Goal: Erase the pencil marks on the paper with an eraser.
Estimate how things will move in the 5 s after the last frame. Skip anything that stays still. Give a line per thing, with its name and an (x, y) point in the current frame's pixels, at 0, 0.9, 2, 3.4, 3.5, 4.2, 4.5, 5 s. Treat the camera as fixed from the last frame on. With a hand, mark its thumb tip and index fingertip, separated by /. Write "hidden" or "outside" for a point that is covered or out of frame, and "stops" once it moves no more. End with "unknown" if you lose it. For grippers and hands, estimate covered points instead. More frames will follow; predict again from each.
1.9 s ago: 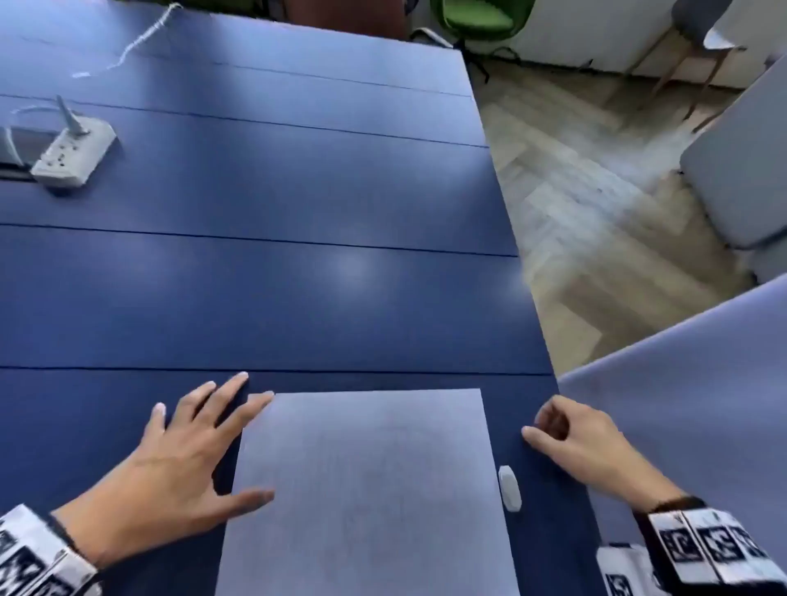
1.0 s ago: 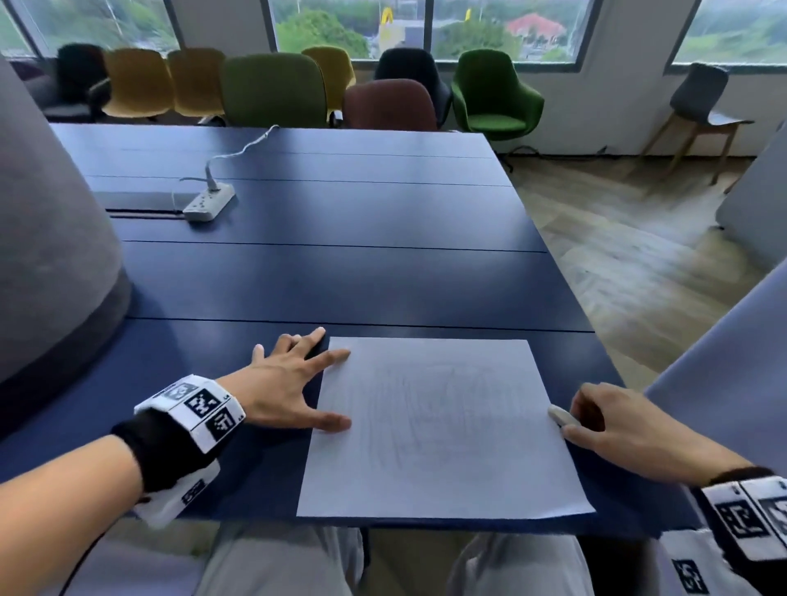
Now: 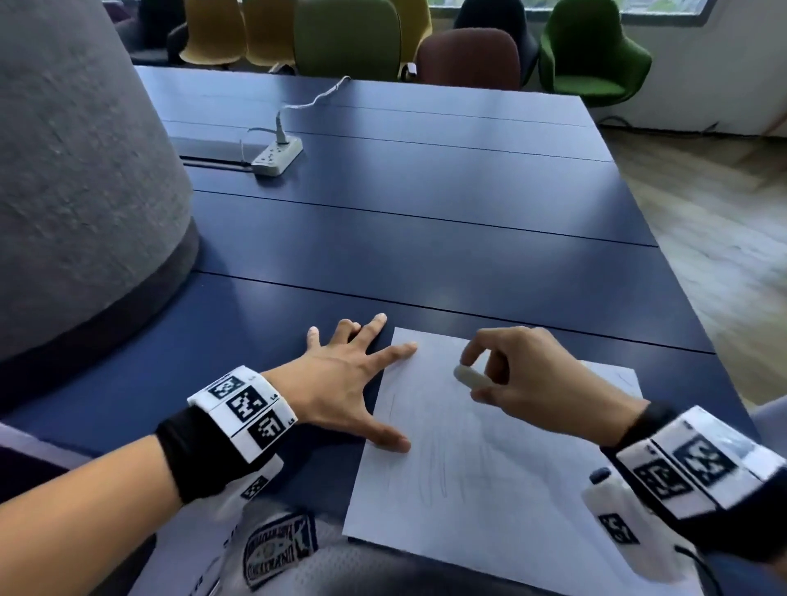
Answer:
small white eraser: (471, 377) (432, 321) (417, 326) (423, 319) (427, 312) (418, 327) (417, 331) (411, 365)
white paper sheet with pencil marks: (507, 455) (511, 392) (508, 375) stops
left hand: (406, 447)/(416, 341) (409, 391)/(429, 305) (407, 386)/(423, 290) (405, 386)/(419, 293) (406, 386)/(420, 293) (405, 387)/(419, 291) (393, 411)/(419, 306) (394, 409)/(422, 308)
right hand: (457, 371)/(467, 372) (426, 316)/(432, 313) (416, 323)/(420, 319) (418, 315)/(426, 311) (420, 306)/(427, 302) (415, 320)/(422, 317) (413, 326)/(422, 323) (409, 358)/(416, 354)

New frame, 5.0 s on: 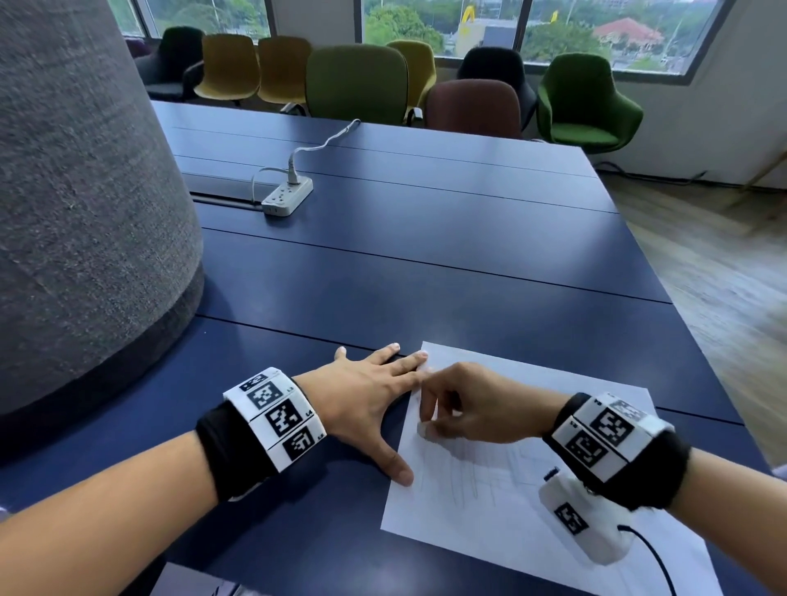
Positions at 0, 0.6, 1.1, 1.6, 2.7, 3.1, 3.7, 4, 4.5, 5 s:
small white eraser: (424, 429) (434, 401) (428, 414) (427, 403) (427, 473) (440, 387) (446, 381) (446, 389) (457, 367) (447, 400)
right hand: (425, 424)/(431, 420) (432, 399)/(440, 397) (428, 413)/(433, 411) (426, 401)/(432, 398) (429, 472)/(430, 465) (436, 386)/(446, 382) (443, 380)/(451, 376) (441, 387)/(449, 382) (452, 367)/(461, 363) (444, 398)/(450, 393)

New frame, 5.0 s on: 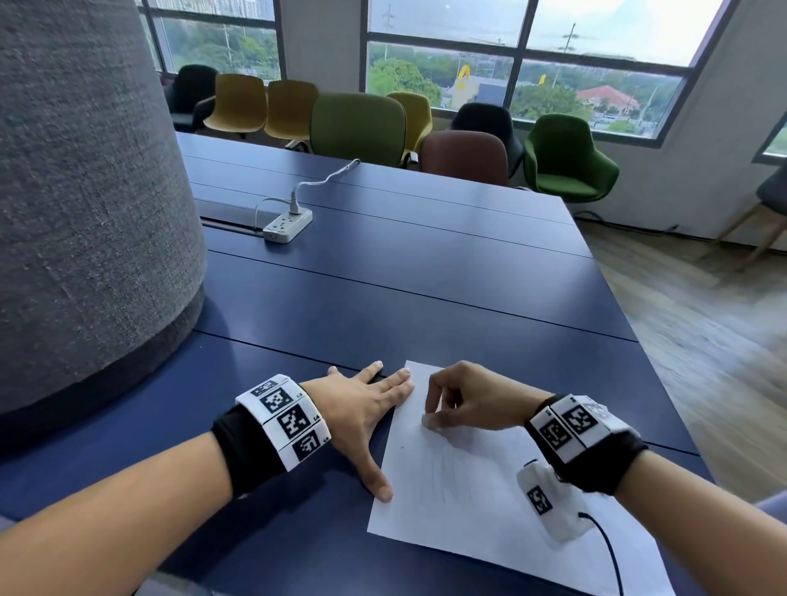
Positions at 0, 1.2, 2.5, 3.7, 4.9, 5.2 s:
small white eraser: (428, 420) (416, 444) (431, 423) (422, 394) (432, 425) (441, 402)
left hand: (385, 499)/(412, 380) (386, 500)/(419, 384) (387, 498)/(411, 379) (386, 498)/(411, 377) (378, 514)/(416, 390) (405, 493)/(413, 396)
right hand: (425, 418)/(431, 414) (413, 441)/(419, 438) (427, 424)/(435, 416) (420, 395)/(422, 390) (428, 421)/(432, 417) (435, 400)/(443, 397)

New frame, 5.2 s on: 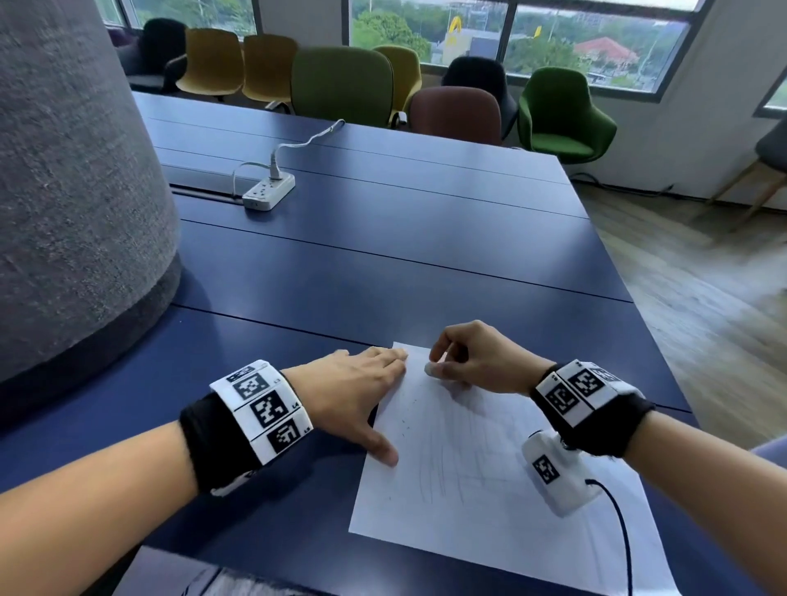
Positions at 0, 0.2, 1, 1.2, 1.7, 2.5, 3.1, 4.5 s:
small white eraser: (433, 369) (430, 377) (430, 396) (428, 418) (419, 409) (419, 464) (420, 483) (432, 405)
left hand: (398, 460)/(404, 364) (395, 460)/(412, 361) (383, 480)/(415, 359) (383, 480)/(415, 359) (382, 480)/(424, 361) stops
right hand: (427, 368)/(435, 364) (426, 378)/(433, 376) (425, 393)/(431, 386) (423, 413)/(431, 412) (418, 404)/(426, 408) (417, 461)/(427, 462) (416, 478)/(424, 478) (430, 402)/(439, 400)

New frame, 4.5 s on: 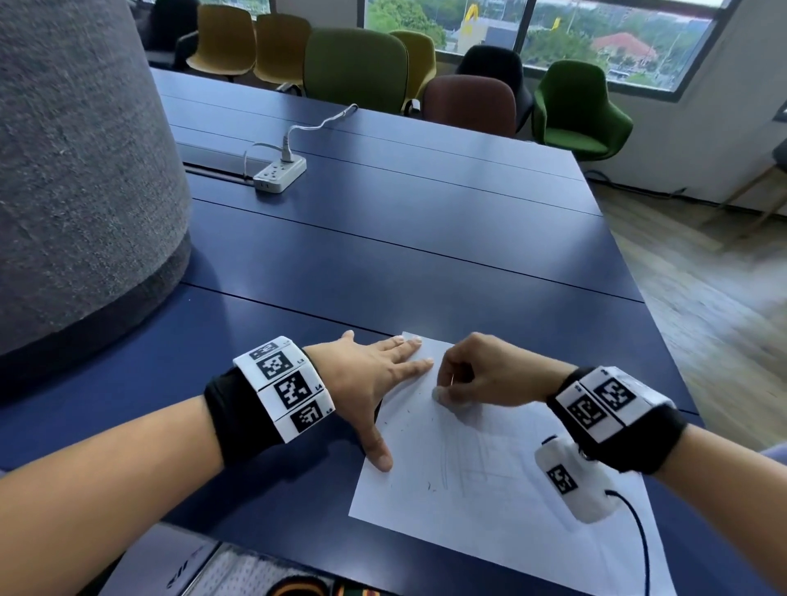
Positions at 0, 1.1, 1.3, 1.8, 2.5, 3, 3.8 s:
small white eraser: (439, 394) (453, 369) (442, 397) (434, 415) (424, 482) (426, 442) (437, 459)
right hand: (437, 391)/(447, 390) (448, 367)/(460, 370) (439, 394)/(452, 396) (431, 413)/(444, 413) (424, 475)/(424, 473) (425, 438)/(431, 438) (439, 457)/(442, 455)

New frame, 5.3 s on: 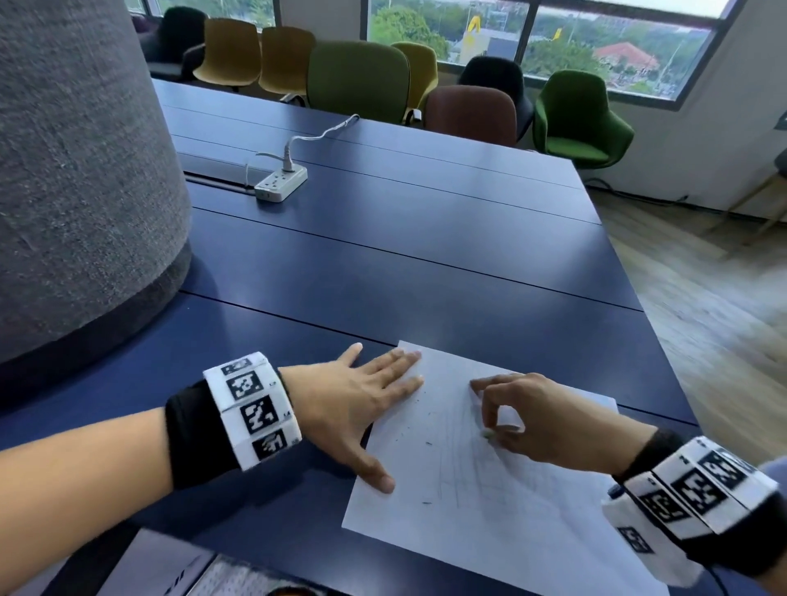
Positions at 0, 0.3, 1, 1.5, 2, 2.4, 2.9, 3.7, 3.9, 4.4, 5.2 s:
small white eraser: (491, 434) (495, 434) (494, 433) (490, 435) (490, 435) (490, 435) (465, 384) (455, 386) (451, 397) (452, 379) (442, 398)
left hand: (389, 488)/(425, 373) (421, 570)/(464, 497) (418, 544)/(436, 443) (484, 470)/(477, 383) (449, 490)/(448, 402) (425, 460)/(412, 376) (407, 448)/(427, 372) (396, 469)/(440, 366) (397, 470)/(440, 364) stops
right hand: (484, 434)/(498, 435) (486, 439)/(497, 436) (487, 441)/(494, 436) (487, 441)/(497, 434) (486, 437)/(494, 433) (486, 439)/(504, 432) (477, 377)/(464, 375) (450, 387)/(458, 385) (447, 395)/(454, 395) (447, 378)/(455, 376) (440, 398)/(447, 397)

